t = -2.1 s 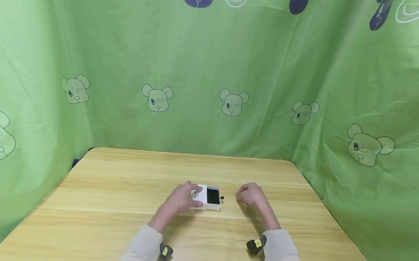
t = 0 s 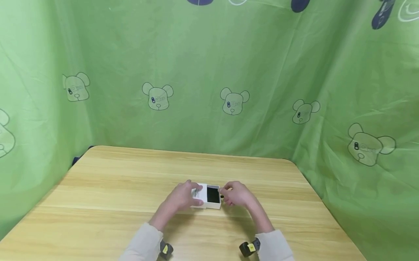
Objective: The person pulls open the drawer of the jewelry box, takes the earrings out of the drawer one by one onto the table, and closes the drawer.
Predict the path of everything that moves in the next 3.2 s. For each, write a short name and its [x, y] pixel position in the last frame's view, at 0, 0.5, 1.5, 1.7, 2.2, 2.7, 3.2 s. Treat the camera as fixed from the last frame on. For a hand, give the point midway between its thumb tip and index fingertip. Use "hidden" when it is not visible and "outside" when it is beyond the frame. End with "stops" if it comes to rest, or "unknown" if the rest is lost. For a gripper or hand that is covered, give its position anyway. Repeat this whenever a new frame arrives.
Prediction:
right hand: [230, 191] [228, 192] [228, 192] [228, 192] [226, 193] [225, 196] [222, 196]

